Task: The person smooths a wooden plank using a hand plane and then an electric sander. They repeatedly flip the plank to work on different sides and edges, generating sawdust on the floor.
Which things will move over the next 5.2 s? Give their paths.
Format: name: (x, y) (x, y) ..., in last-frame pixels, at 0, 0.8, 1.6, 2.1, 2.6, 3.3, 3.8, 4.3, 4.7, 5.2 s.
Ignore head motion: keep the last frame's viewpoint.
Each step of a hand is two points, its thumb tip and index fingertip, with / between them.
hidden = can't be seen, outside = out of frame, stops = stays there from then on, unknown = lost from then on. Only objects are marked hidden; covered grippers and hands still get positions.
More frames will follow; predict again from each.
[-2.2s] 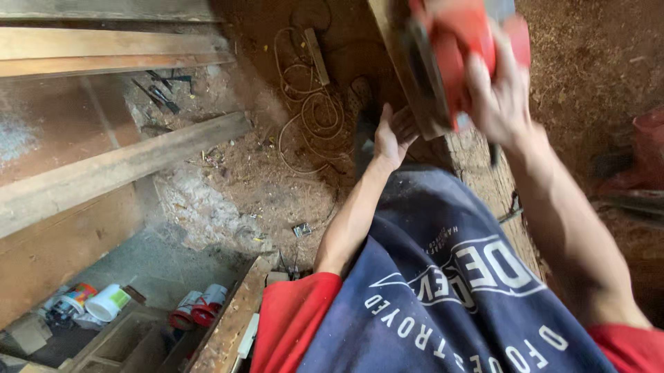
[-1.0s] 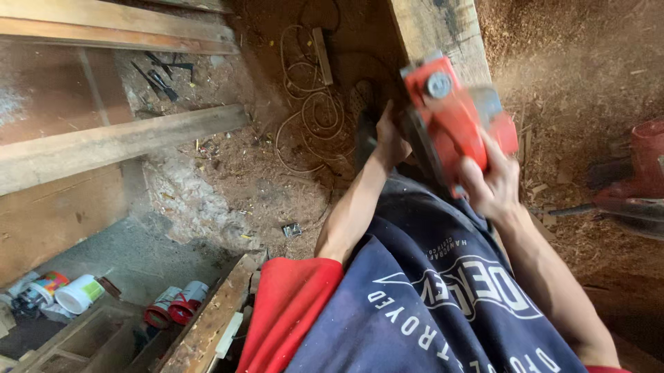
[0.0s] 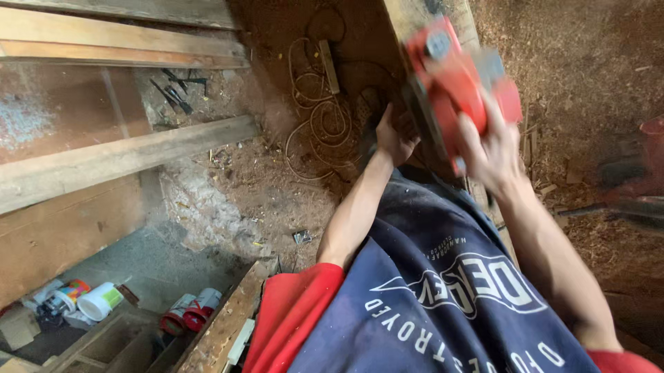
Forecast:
red electric hand planer: (459, 91) (496, 142) (504, 141) (478, 43) (492, 49) (464, 70) (473, 144) (452, 44) (490, 109) (471, 60)
thick wooden plank: (420, 19) (419, 44) (427, 43) (416, 59) (413, 47) (416, 34) (453, 44) (447, 112) (419, 20) (400, 17)
left hand: (389, 107)/(419, 108) (409, 107)/(415, 108) (417, 110)/(419, 109) (418, 103)/(427, 105) (421, 107)/(431, 107) (392, 100)/(429, 104) (393, 102)/(439, 105) (397, 109)/(431, 116) (422, 114)/(430, 112) (412, 114)/(425, 118)
right hand: (464, 124)/(475, 90) (503, 169)/(512, 139) (511, 173)/(519, 142) (495, 46)/(497, 22) (503, 51)/(499, 33) (480, 82)/(478, 58) (487, 172)/(489, 147) (456, 49)/(470, 13) (504, 136)/(507, 110) (473, 75)/(490, 40)

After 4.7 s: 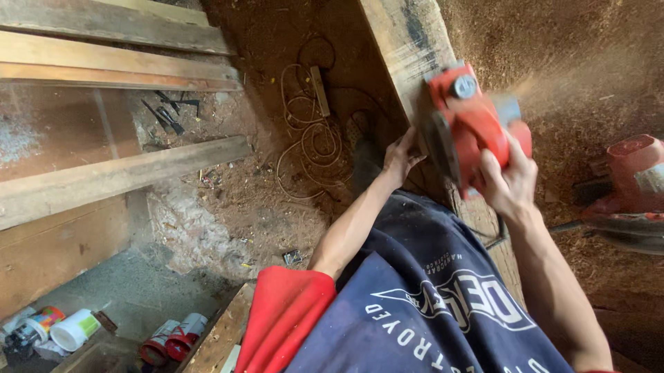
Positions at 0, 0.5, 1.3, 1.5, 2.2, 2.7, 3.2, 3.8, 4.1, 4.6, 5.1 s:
red electric hand planer: (473, 126) (454, 80) (445, 23) (475, 94) (455, 50) (461, 118) (444, 119) (420, 41) (471, 143) (442, 53) (457, 75)
thick wooden plank: (407, 44) (389, 40) (404, 71) (398, 57) (412, 83) (421, 40) (422, 41) (432, 119) (402, 9) outside (393, 13)
left hand: (410, 130)/(418, 129) (401, 131)/(414, 135) (405, 127)/(414, 130) (405, 127)/(416, 128) (392, 119)/(409, 119) (385, 121)/(413, 123) (381, 120)/(421, 119) (388, 127)/(419, 128) (399, 129)/(417, 132) (402, 131)/(410, 130) (375, 110)/(409, 112)
right hand: (487, 152)/(489, 128) (457, 95)/(471, 63) outside (488, 113)/(495, 82) (456, 35)/(458, 35) (473, 140)/(467, 121) (453, 150)/(454, 118) (416, 37)/(433, 9) (472, 160)/(486, 134) (436, 56)/(454, 31) (464, 76)/(448, 59)

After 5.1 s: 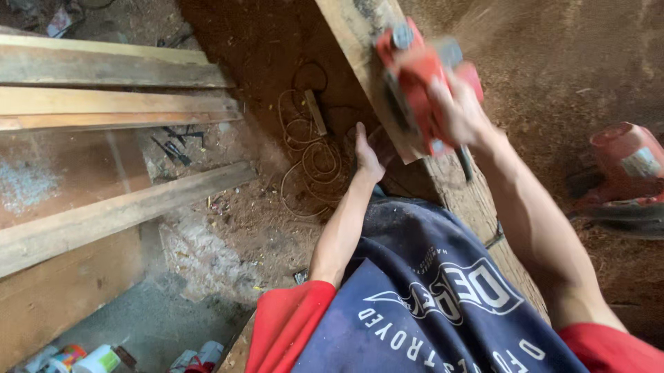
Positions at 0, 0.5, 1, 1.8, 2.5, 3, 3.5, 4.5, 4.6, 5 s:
red electric hand planer: (425, 83) (514, 160) (501, 156) (505, 114) (545, 156) (540, 157) (508, 115) (497, 125) stops
thick wooden plank: (363, 36) (355, 41) outside outside outside (358, 14) (370, 24) (347, 55) (345, 48) (341, 61)
left hand: (358, 124)/(390, 122) (390, 139)/(347, 139) (293, 172)/(267, 159) outside (430, 84)/(449, 36) (458, 110)/(431, 86) (419, 131)/(380, 129) (392, 164)/(389, 155) (389, 167)/(390, 157) (282, 171)/(340, 116)
right hand: (431, 83)/(415, 70) (515, 166)/(514, 157) (492, 159)/(495, 146) (503, 117)/(514, 107) (547, 153)/(553, 146) (544, 154)/(556, 137) (506, 117)/(516, 94) (503, 106)/(508, 91) (500, 105)/(506, 95) (498, 107)/(500, 94)

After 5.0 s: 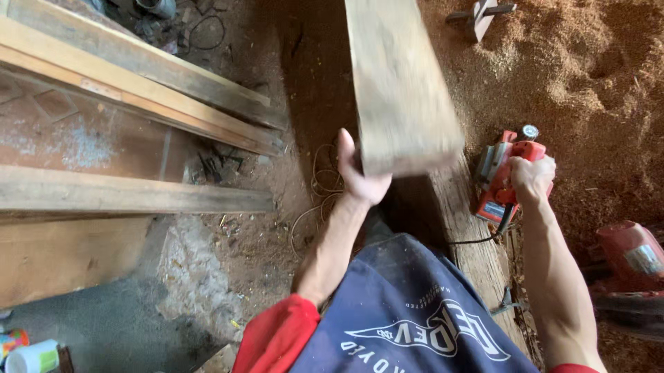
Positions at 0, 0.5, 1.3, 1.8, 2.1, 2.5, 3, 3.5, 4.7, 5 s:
red electric hand planer: (511, 178) (510, 176) (532, 202) (471, 152) (470, 159) (467, 169) (437, 110) (441, 138) (486, 164) (483, 143)
thick wooden plank: (399, 73) (413, 29) (436, 148) (431, 121) (442, 163) (443, 133) (440, 179) (445, 115) (426, 118) (430, 119)
left hand: (340, 136)/(388, 116) (329, 62)/(394, 29) (414, 159)/(416, 163) (417, 159)/(425, 167) (418, 165)/(421, 171) (402, 164)/(433, 172) (400, 168)/(428, 176) (403, 170)/(425, 168) (422, 165)/(425, 170) (424, 168)/(430, 178)
right hand: (515, 160)/(517, 151) (516, 161)/(519, 153) (544, 220)/(534, 203) (461, 168)/(466, 159) unknown

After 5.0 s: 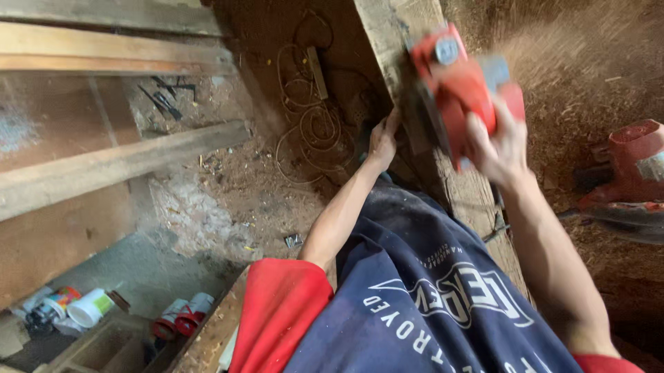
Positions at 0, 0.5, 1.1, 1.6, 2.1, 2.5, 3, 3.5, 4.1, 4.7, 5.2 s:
red electric hand planer: (465, 95) (482, 145) (445, 75) (413, 57) (432, 157) (400, 43) (473, 154) (470, 156) (417, 53) (404, 74) (433, 162)
thick wooden plank: (396, 36) (407, 55) (385, 45) (421, 125) (420, 50) (428, 114) (408, 44) (408, 44) (423, 118) outside (424, 45)
left hand: (393, 111)/(403, 115) (395, 112)/(402, 113) (377, 110)/(403, 113) (370, 112)/(406, 117) (370, 114)/(414, 116) (372, 114)/(410, 116) (482, 105)/(472, 93) (483, 120)/(461, 114) (375, 110)/(402, 110) (379, 107)/(413, 107) (379, 112)/(411, 108)
right hand: (472, 116)/(477, 90) (497, 180)/(498, 146) (456, 87)/(451, 62) (415, 48)/(418, 18) (445, 187)/(446, 157) (400, 29)/(407, 7) (471, 177)/(477, 153) (468, 179)/(479, 149) (418, 41)/(423, 19) (406, 72)/(409, 51) (445, 190)/(452, 160)

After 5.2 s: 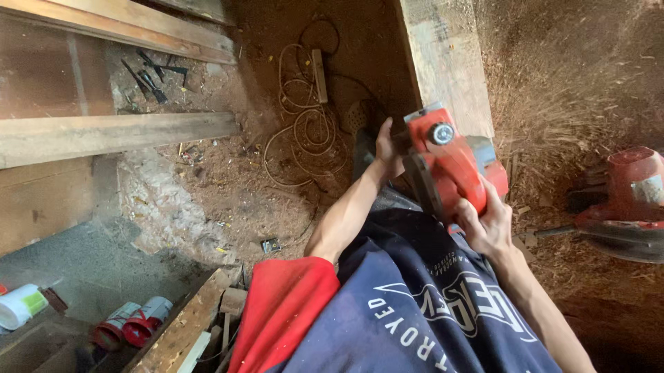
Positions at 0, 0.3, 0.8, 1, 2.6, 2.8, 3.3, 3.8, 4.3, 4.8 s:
red electric hand planer: (452, 168) (425, 41) (479, 174) (467, 105) (493, 110) (497, 146) (473, 44) (484, 91) (471, 121) (449, 24)
thick wooden plank: (446, 57) (433, 128) (426, 36) outside (414, 27) (418, 43) (401, 18) (413, 12) (426, 22) (439, 108)
left hand: (390, 117)/(422, 117) (388, 119)/(419, 126) (399, 126)/(417, 132) (401, 126)/(417, 134) (398, 97)/(400, 97) (398, 95)/(402, 95) (397, 99)/(402, 96) (400, 99)/(403, 99) (384, 117)/(416, 125) (386, 117)/(418, 126)
right hand: (463, 196)/(470, 169) (421, 43)/(438, 14) (482, 199)/(495, 175) (471, 113)/(485, 94) (497, 139)/(498, 114) (507, 174)/(508, 148) (483, 50)/(486, 24) (489, 106)/(488, 87) (482, 143)/(477, 119) (456, 16)/outside

